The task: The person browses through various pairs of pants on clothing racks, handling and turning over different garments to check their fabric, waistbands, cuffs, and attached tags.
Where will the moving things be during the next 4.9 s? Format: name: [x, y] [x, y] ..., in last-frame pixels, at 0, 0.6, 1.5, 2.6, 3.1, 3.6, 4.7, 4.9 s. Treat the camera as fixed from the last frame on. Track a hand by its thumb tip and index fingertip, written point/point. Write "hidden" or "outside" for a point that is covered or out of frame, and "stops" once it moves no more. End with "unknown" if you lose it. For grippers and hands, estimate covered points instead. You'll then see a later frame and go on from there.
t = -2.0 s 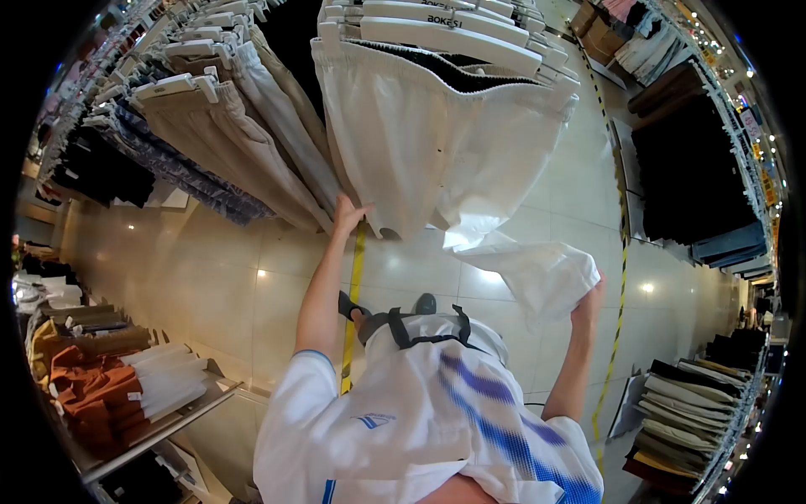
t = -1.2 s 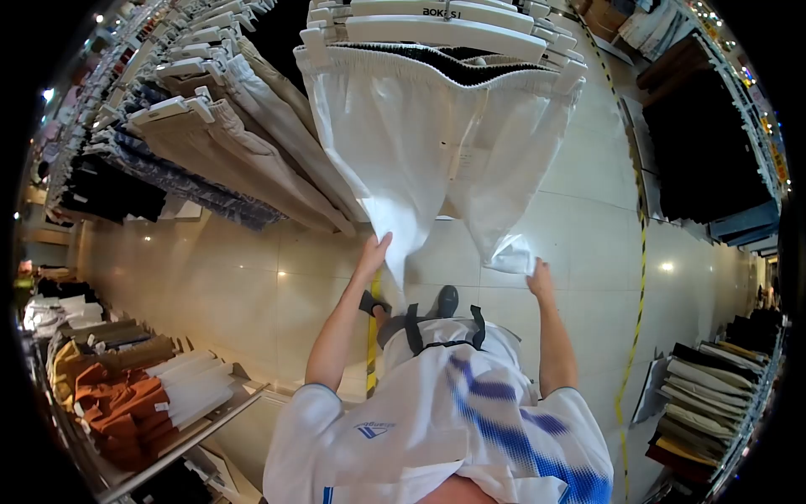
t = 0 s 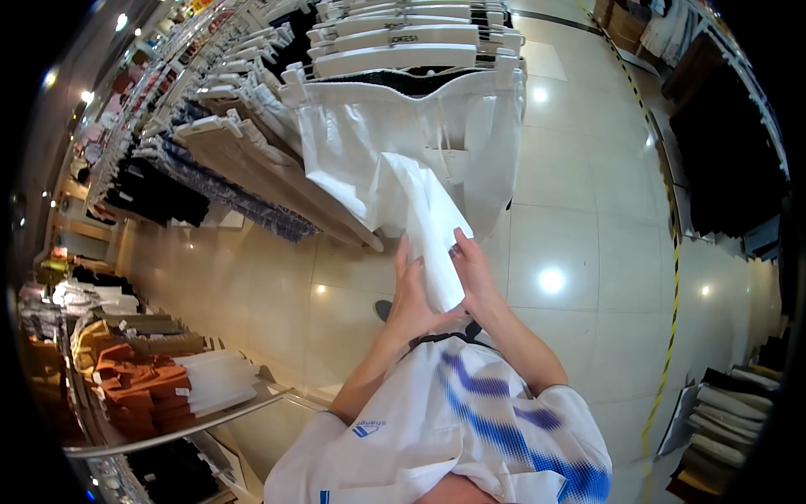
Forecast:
left hand: [454, 296]/[426, 251] [427, 272]/[427, 255] [429, 261]/[430, 259] [418, 246]/[419, 246] [430, 244]/[428, 242] [407, 275]/[410, 273] [387, 273]/[392, 255] [400, 277]/[393, 266]
right hand: [460, 228]/[443, 226] [493, 240]/[499, 237] [460, 272]/[467, 270] [459, 251]/[444, 249] [446, 253]/[437, 261] [470, 234]/[458, 233] [481, 240]/[459, 235] [458, 275]/[450, 257]

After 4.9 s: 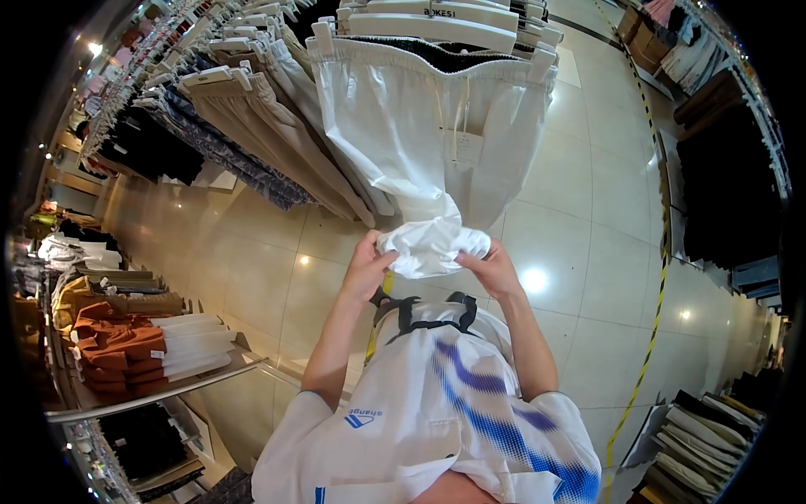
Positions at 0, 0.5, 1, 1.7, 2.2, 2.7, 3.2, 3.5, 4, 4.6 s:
white pants on a clip hanger: [431, 145] [431, 147] [431, 143] [423, 138] [436, 131] [407, 151] [377, 219] [366, 236] [390, 241] [416, 235]
left hand: [398, 253]/[393, 241] [393, 254]/[385, 257] [371, 251]/[365, 258] [398, 279]/[390, 272] [408, 253]/[400, 251] [384, 150]/[388, 157] [383, 217]/[381, 202] [398, 231]/[403, 213] [391, 251]/[386, 230] [398, 279]/[394, 242]
right hand: [459, 259]/[453, 240] [471, 253]/[463, 241] [483, 258]/[479, 233] [546, 59]/[571, 35] [469, 40]/[483, 25] [489, 92]/[507, 81] [452, 286]/[449, 265] [421, 276]/[432, 221] [452, 213]/[446, 210] [478, 187]/[469, 185]

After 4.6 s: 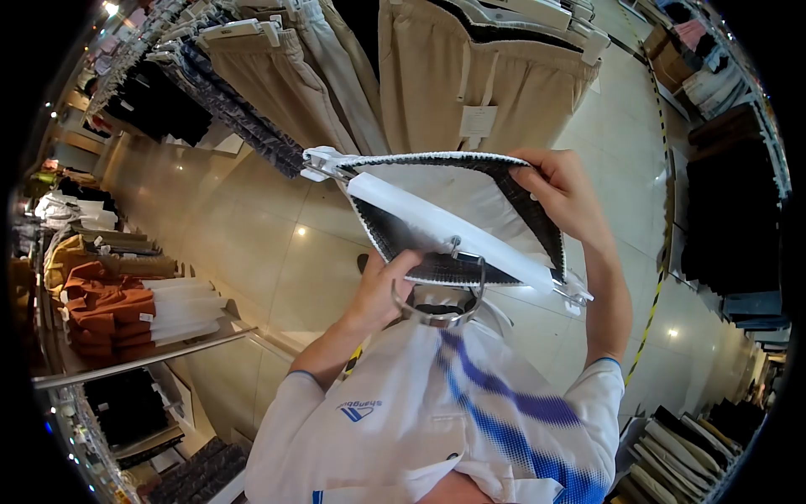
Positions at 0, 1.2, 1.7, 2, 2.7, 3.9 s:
white pants on a clip hanger: [447, 212] [439, 220] [421, 213] [420, 214] [429, 203] [448, 197]
left hand: [420, 256]/[419, 217] [403, 269]/[404, 254] [394, 244]/[394, 228] [417, 263]/[413, 241] [411, 240]/[401, 210] [429, 187]/[428, 164]
right hand: [519, 171]/[509, 168] [539, 190]/[522, 172] [511, 196]/[509, 185] [470, 229]/[464, 184] [481, 205]/[460, 193] [486, 229]/[467, 204]

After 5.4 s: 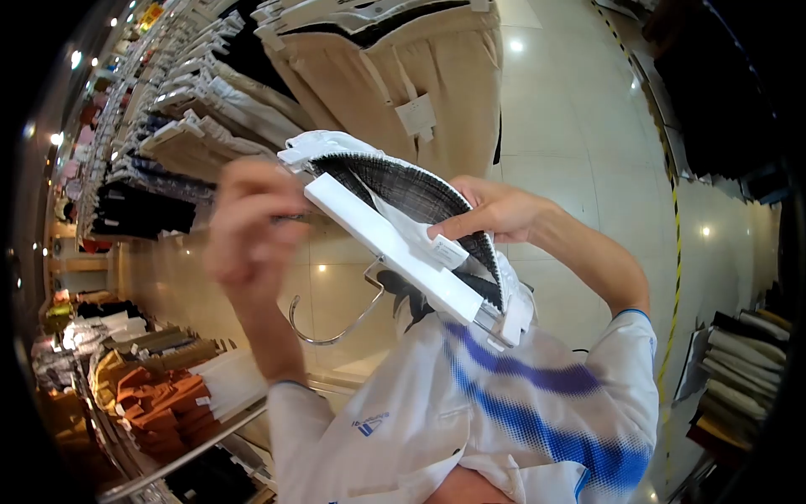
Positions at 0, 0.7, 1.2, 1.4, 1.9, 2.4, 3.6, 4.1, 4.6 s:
white pants on a clip hanger: [409, 214] [439, 267] [449, 264] [442, 240] [423, 230] [419, 223] [406, 218] [408, 218] [400, 211]
left hand: [315, 226]/[302, 198] [454, 245]/[457, 234] [443, 246]/[444, 243] [411, 293]/[423, 292] [397, 288]/[403, 279] [367, 267]/[380, 256] [382, 269]/[419, 261] [377, 271]/[422, 269] [393, 257]/[413, 247]
right hand: [438, 239]/[420, 232] [431, 219]/[414, 218] [431, 219]/[416, 225] [433, 216]/[427, 231] [420, 214]/[417, 238] [426, 219]/[421, 232] [438, 258]/[431, 235] [441, 247]/[432, 233] [451, 201]/[451, 188]

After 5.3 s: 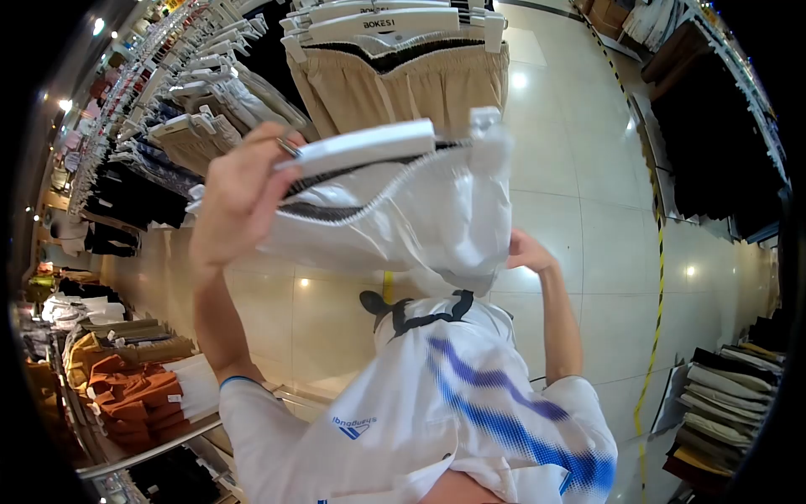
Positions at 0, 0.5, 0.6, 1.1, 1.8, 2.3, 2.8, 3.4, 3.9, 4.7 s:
white pants on a clip hanger: [397, 220] [369, 203] [356, 203] [329, 201] [352, 263] [317, 283] [318, 272] [334, 262] [345, 258] [390, 197]
white hang tags of the beige pants: [425, 146] [425, 146] [425, 146] [425, 146] [425, 146] [410, 135] [405, 166] [432, 165] [436, 167] hidden
left hand: [296, 167]/[295, 146] [221, 136]/[220, 130] [198, 139]/[198, 136] [162, 171]/[166, 154] [229, 255]/[225, 250] [270, 286]/[263, 277] [272, 269]/[266, 263] [290, 263]/[286, 248] [298, 261]/[293, 248] [343, 85]/[346, 75]
right hand: [502, 260]/[487, 230] [483, 235]/[481, 233] [483, 238]/[484, 233] [493, 240]/[490, 241] [482, 240]/[480, 239] [405, 149]/[432, 126] [422, 166]/[422, 163] [454, 144]/[437, 157] [453, 145]/[437, 159] [493, 196]/[486, 209]

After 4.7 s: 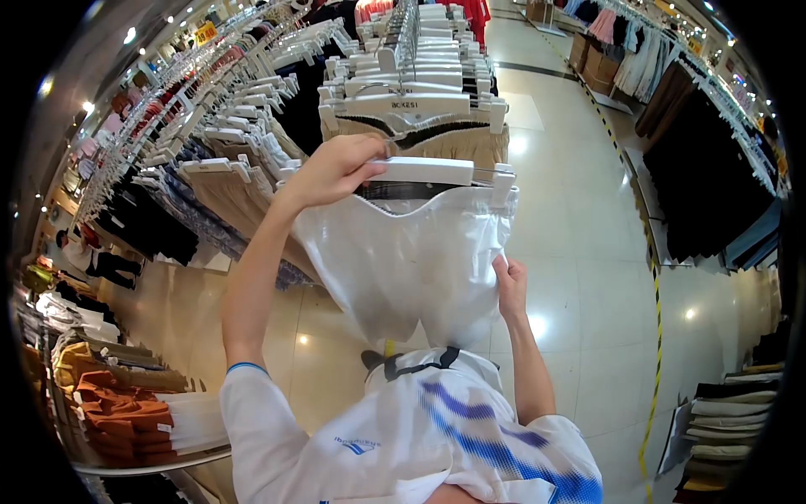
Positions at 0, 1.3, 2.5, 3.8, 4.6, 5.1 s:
white pants on a clip hanger: [409, 258] [415, 215] [466, 203] [524, 187] [548, 172] [529, 188]
left hand: [379, 163]/[383, 154] [393, 116]/[389, 110] [483, 236]/[491, 239] [610, 180]/[583, 181] [608, 188]/[595, 182] [576, 224]/[573, 224]
right hand: [494, 259]/[488, 270] [474, 290]/[476, 287] [547, 289]/[546, 273] [549, 182]/[546, 189] [589, 176]/[589, 178] [574, 176]/[572, 177]

